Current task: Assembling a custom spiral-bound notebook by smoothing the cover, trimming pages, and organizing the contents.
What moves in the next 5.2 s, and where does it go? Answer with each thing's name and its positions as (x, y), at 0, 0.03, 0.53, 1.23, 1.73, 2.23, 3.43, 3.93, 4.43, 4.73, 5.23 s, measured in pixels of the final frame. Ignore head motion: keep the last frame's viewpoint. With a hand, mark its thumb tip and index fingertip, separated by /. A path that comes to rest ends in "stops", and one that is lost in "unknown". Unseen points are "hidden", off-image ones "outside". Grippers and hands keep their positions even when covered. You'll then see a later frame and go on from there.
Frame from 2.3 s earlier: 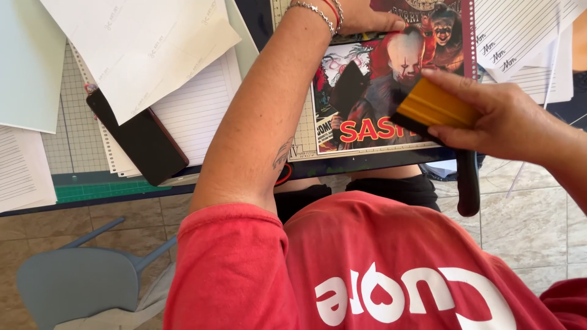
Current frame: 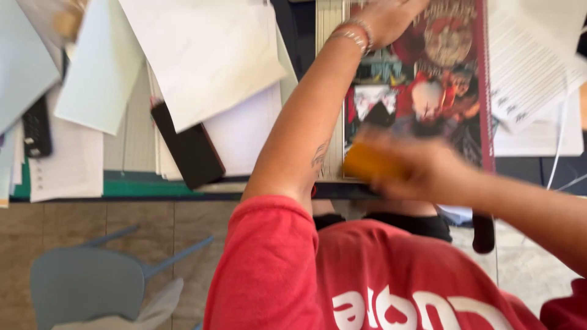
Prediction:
Pennywise 'SASHA' notebook cover: (417, 90) (419, 86) (416, 83) (426, 91) (426, 105) (452, 118) (397, 108) (396, 104) (407, 97) (398, 101) (401, 92)
yellow squeegee with black felt edge: (374, 163) (385, 133) (369, 105) (560, 113) (537, 118) stops
paper cutter blade arm with black handle: (483, 229) (483, 229) (483, 229) (483, 229) (483, 229) (483, 229) (485, 150) (505, 150) outside (579, 123) (540, 127)
left hand: (414, 15)/(416, 12) (415, 1)/outside outside (402, 3)/outside (361, 187)/(371, 177) (368, 206)/(341, 176) (445, 156)/(438, 87) (439, 162)/(437, 93) (450, 154)/(459, 81) (475, 129)/(477, 40) (472, 127)/(477, 38)
right hand: (384, 185)/(364, 138) (392, 159)/(379, 106) (372, 124)/(364, 70) (565, 107)/(578, 92) (431, 208)/(422, 166) (582, 179)/(573, 177) (458, 225)/(484, 204) (490, 225)/(520, 210) (585, 209)/outside (578, 216)/outside (539, 225)/outside

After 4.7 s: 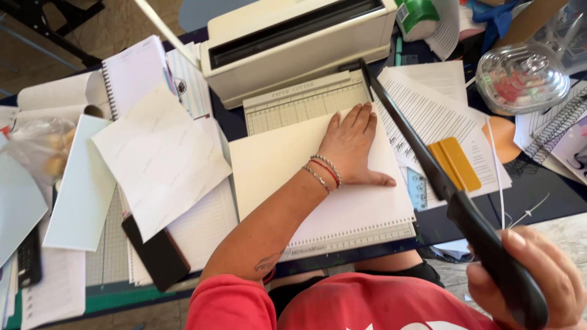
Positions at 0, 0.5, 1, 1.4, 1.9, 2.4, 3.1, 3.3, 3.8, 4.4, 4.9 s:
paper cutter blade arm with black handle: (442, 183) (433, 190) (427, 197) stops
right hand: (475, 267)/(514, 239) (456, 277)/(485, 255) (442, 273)/(463, 265) (443, 273)/(463, 266) (445, 275)/(464, 267) (450, 274)/(466, 267) (449, 274)/(469, 269) (449, 274)/(470, 270) (448, 276)/(469, 268) stops

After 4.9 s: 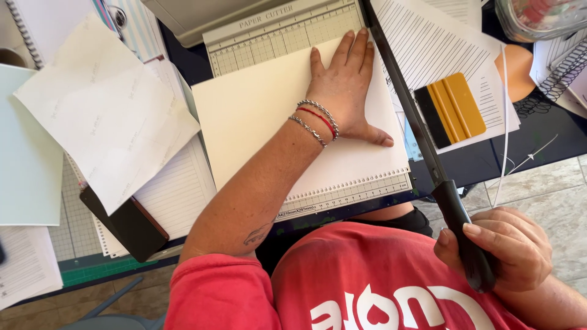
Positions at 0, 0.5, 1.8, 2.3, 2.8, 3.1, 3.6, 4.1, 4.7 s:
paper cutter blade arm with black handle: (427, 147) (418, 152) (410, 145) (410, 139) (407, 138) (409, 135) (410, 134) (408, 133) (411, 140)
right hand: (445, 232)/(473, 225) (424, 236)/(457, 225) (434, 241)/(447, 225) (424, 229)/(439, 191) (420, 228)/(435, 190) (424, 232)/(440, 189) (428, 231)/(442, 190) (425, 230)/(437, 190) (432, 232)/(446, 192)

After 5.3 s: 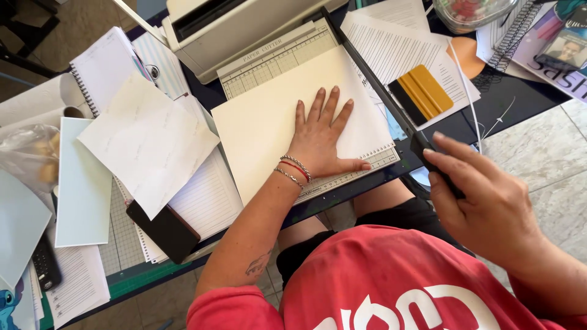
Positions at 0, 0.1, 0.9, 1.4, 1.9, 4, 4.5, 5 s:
Pennywise 'SASHA' notebook cover: (301, 130) (300, 131) (290, 142) stops
thin trimmed sliver of cover: hidden hidden hidden (384, 80) (383, 85) hidden (331, 48) (498, 126)
left hand: (371, 168)/(351, 101) (371, 169)/(350, 103) (362, 155)/(356, 123) (384, 73)/(399, 85) (383, 80)/(392, 92) unknown
right hand: (436, 174)/(429, 155) (440, 169)/(428, 154) (445, 160)/(439, 144) (453, 150)/(443, 138) (449, 149)/(439, 138) unknown

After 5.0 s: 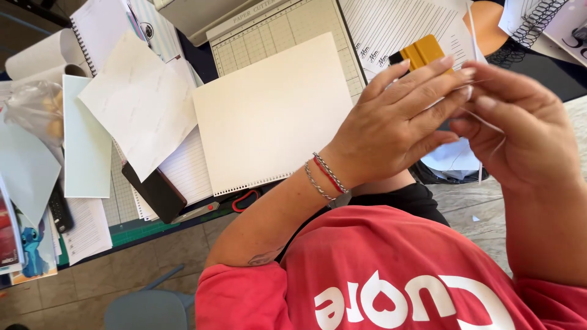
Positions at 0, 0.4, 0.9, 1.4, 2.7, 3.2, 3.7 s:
Pennywise 'SASHA' notebook cover: (275, 115) (275, 115) (276, 115) (285, 123) (231, 216) (237, 198) (299, 108)
thin trimmed sliver of cover: (482, 119) (477, 139) hidden hidden hidden hidden hidden
left hand: (458, 134)/(470, 90) (437, 112)/(406, 115) (377, 170)/(350, 100) (370, 160)/(362, 145) outside outside/(23, 251) (148, 265)/(159, 216)
right hand: (478, 104)/(470, 67) (495, 146)/(507, 135) (501, 154)/(500, 145) (454, 144)/(461, 122) (136, 317)/(112, 327) (119, 216)/(70, 214) (420, 48)/(402, 16)

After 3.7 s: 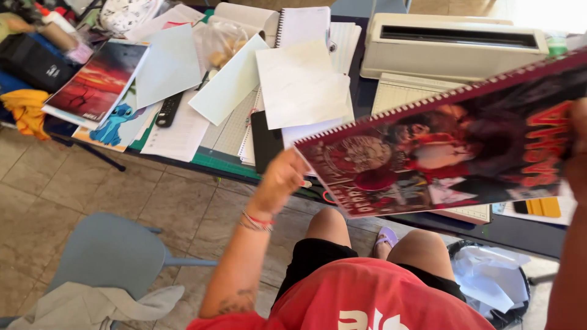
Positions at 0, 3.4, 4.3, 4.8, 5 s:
Pennywise 'SASHA' notebook cover: (449, 151) (412, 205) (406, 206) (404, 200) (408, 205)
left hand: (301, 177)/(316, 153) (325, 218)/(332, 215) (332, 230)/(333, 200) (331, 231)/(332, 191) (318, 215)/(325, 190)
right hand: (567, 164)/(571, 137) (518, 210)/(509, 202) unknown

